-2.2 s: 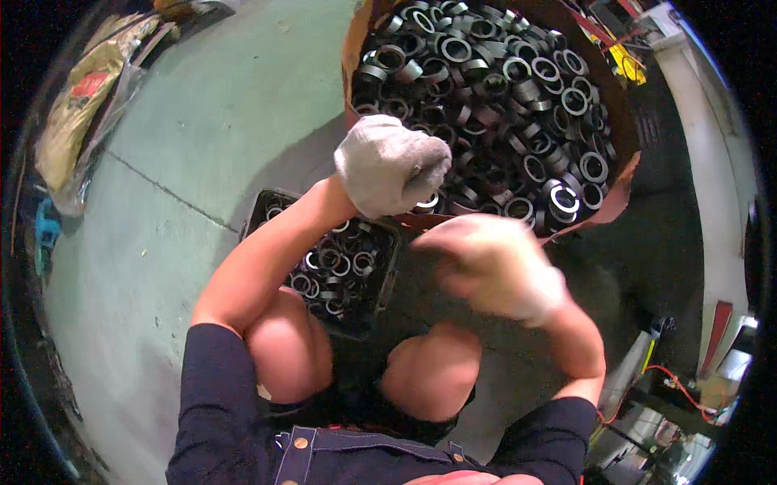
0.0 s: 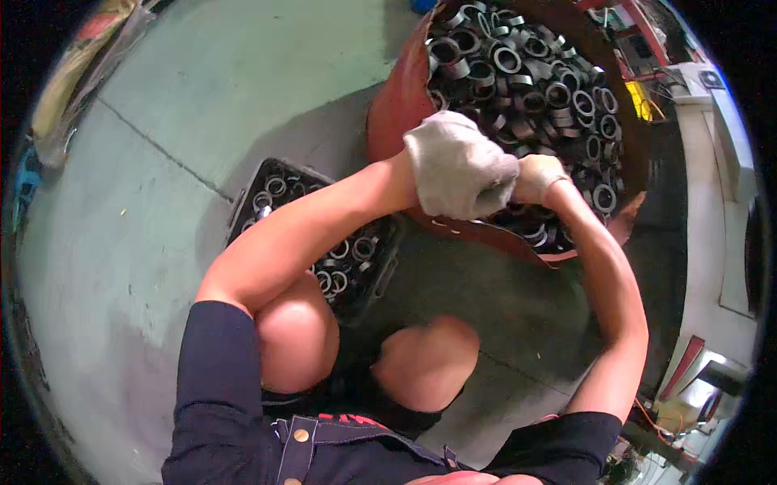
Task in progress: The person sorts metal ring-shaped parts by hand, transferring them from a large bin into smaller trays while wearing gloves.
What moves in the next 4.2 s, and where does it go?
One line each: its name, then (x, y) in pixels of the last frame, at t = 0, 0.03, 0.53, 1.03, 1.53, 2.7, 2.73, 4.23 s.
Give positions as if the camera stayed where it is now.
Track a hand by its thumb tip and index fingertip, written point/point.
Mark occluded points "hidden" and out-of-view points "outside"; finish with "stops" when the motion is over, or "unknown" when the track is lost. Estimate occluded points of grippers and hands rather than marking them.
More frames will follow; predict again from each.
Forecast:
bunch of metal rings: hidden hidden (599, 255) (350, 257) hidden hidden hidden hidden
left hand: (494, 189)/(491, 181) (493, 187)/(491, 181) (519, 183)/(507, 175) (508, 183)/(497, 172) (495, 184)/(496, 178) (474, 179)/(489, 172) (476, 179)/(492, 173) (478, 182)/(484, 173)
right hand: (517, 192)/(518, 178) (518, 192)/(519, 174) (628, 289)/(596, 219) (350, 264)/(329, 237) (549, 175)/(548, 143) (418, 224)/(403, 184) (420, 225)/(406, 188) (417, 207)/(410, 192)

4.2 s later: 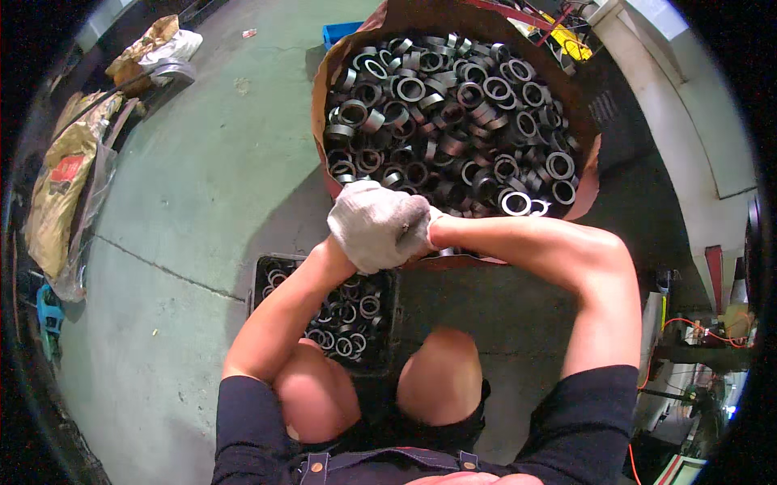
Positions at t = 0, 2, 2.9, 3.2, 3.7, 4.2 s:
bunch of metal rings: hidden (540, 197) (329, 323) hidden hidden hidden
left hand: (418, 223)/(420, 212) (432, 209)/(429, 207) (433, 214)/(422, 208) (427, 214)/(419, 210) (424, 217)/(426, 209) (423, 219)/(420, 211)
right hand: (399, 255)/(390, 243) (569, 215)/(551, 149) (316, 326)/(314, 296) (318, 310)/(315, 288) (503, 247)/(491, 209) (493, 189)/(452, 165)

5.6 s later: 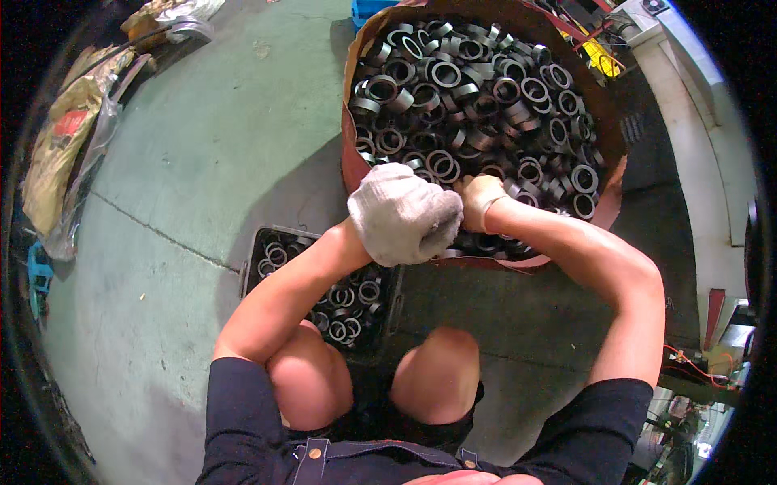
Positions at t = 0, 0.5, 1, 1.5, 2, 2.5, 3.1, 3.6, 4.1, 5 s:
bunch of metal rings: hidden hidden hidden hidden (454, 152) (461, 152) (534, 186) (405, 337) hidden hidden
left hand: (444, 220)/(448, 210) (445, 221)/(450, 211) (442, 220)/(451, 209) (440, 221)/(447, 208) (442, 218)/(447, 208) (442, 215)/(446, 205) (460, 200)/(446, 198) (461, 203)/(447, 199) (453, 206)/(444, 205) (432, 177)/(452, 164)
right hand: (470, 217)/(468, 202) (472, 206)/(465, 194) (491, 147)/(465, 107) (476, 168)/(461, 131) (469, 168)/(443, 146) (468, 170)/(450, 140) (543, 198)/(520, 126) (416, 348)/(374, 311) (431, 321)/(398, 300) (511, 207)/(505, 180)

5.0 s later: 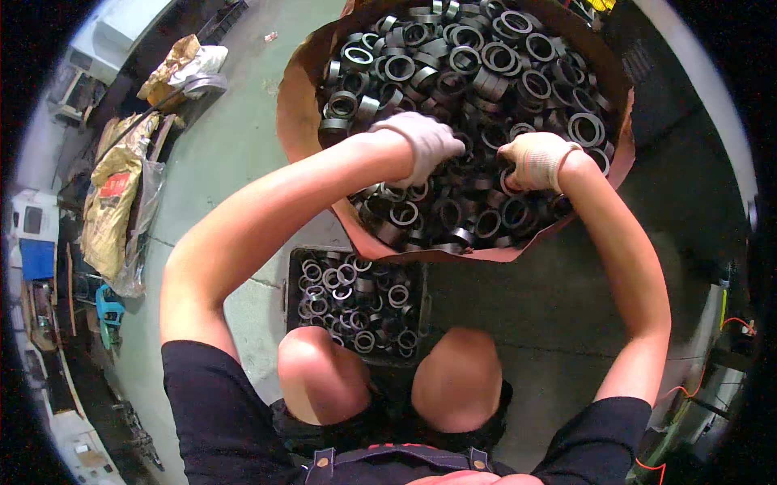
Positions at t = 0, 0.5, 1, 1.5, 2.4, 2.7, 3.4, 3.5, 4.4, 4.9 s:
left hand: (416, 173)/(438, 154) (432, 163)/(442, 160) (416, 165)/(439, 158) (420, 168)/(432, 169) (451, 192)/(471, 168) (444, 200)/(449, 191) (430, 207)/(430, 207) (429, 210)/(435, 211) (419, 222)/(433, 218) (420, 215)/(427, 214)
right hand: (512, 184)/(504, 156) (498, 178)/(489, 151) (488, 175)/(482, 153) (490, 178)/(476, 150) (491, 166)/(484, 136) (486, 170)/(478, 141) (482, 174)/(474, 146) (482, 174)/(475, 148) (481, 179)/(472, 150) (493, 175)/(481, 148)

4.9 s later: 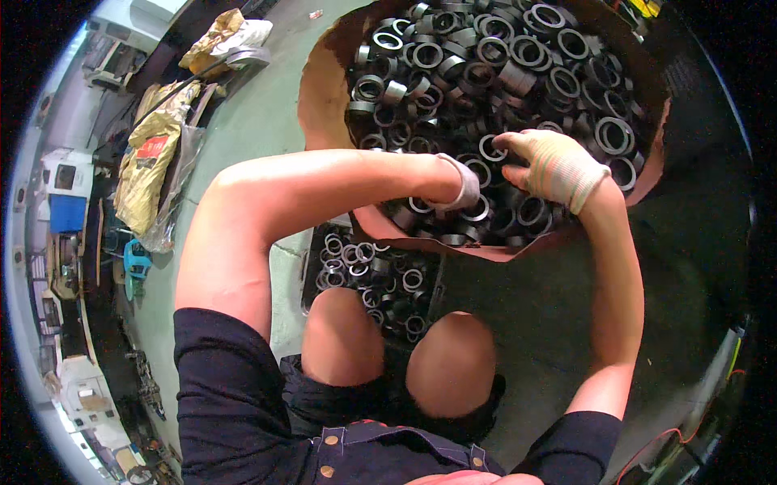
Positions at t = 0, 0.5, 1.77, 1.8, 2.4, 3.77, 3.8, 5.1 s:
bunch of metal rings: (459, 211) (428, 199) (318, 250) (318, 250) hidden hidden hidden hidden
left hand: (440, 204)/(448, 204) (419, 201)/(431, 206) (315, 241)/(317, 233) (311, 235)/(313, 227) (423, 149)/(438, 130) (426, 155)/(426, 145) stops
right hand: (512, 172)/(503, 143) (519, 175)/(516, 148) (537, 176)/(520, 146) (537, 175)/(519, 143) (524, 193)/(526, 151) (497, 190)/(489, 169) (491, 177)/(486, 156) (521, 76)/(528, 69)

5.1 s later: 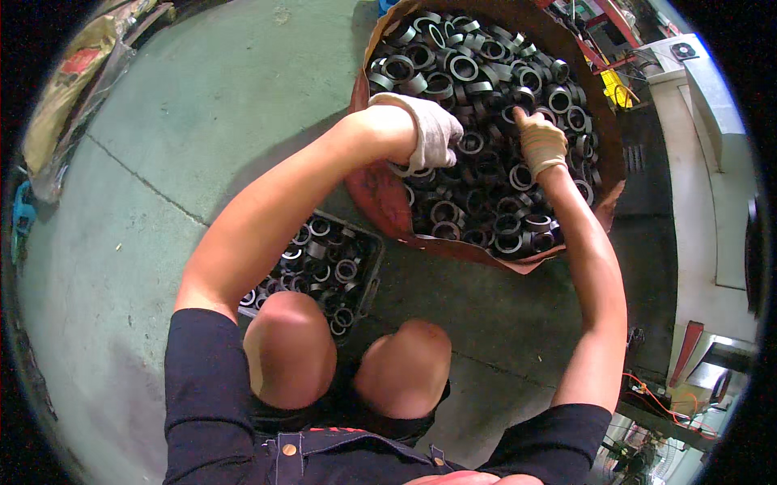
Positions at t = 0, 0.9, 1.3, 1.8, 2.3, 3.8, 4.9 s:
bunch of metal rings: (522, 121) (545, 122) (584, 214) (356, 279) hidden hidden hidden
left hand: (451, 161)/(444, 145) (438, 153)/(433, 143) (465, 147)/(459, 140) (447, 143)/(445, 131) (456, 148)/(450, 136) (420, 162)/(414, 154) (434, 163)/(429, 152)
right hand: (515, 117)/(521, 113) (537, 128)/(548, 104) (584, 217)/(590, 176) (371, 300)/(354, 248) (302, 272)/(286, 248) (480, 192)/(455, 165) (468, 194)/(458, 167)

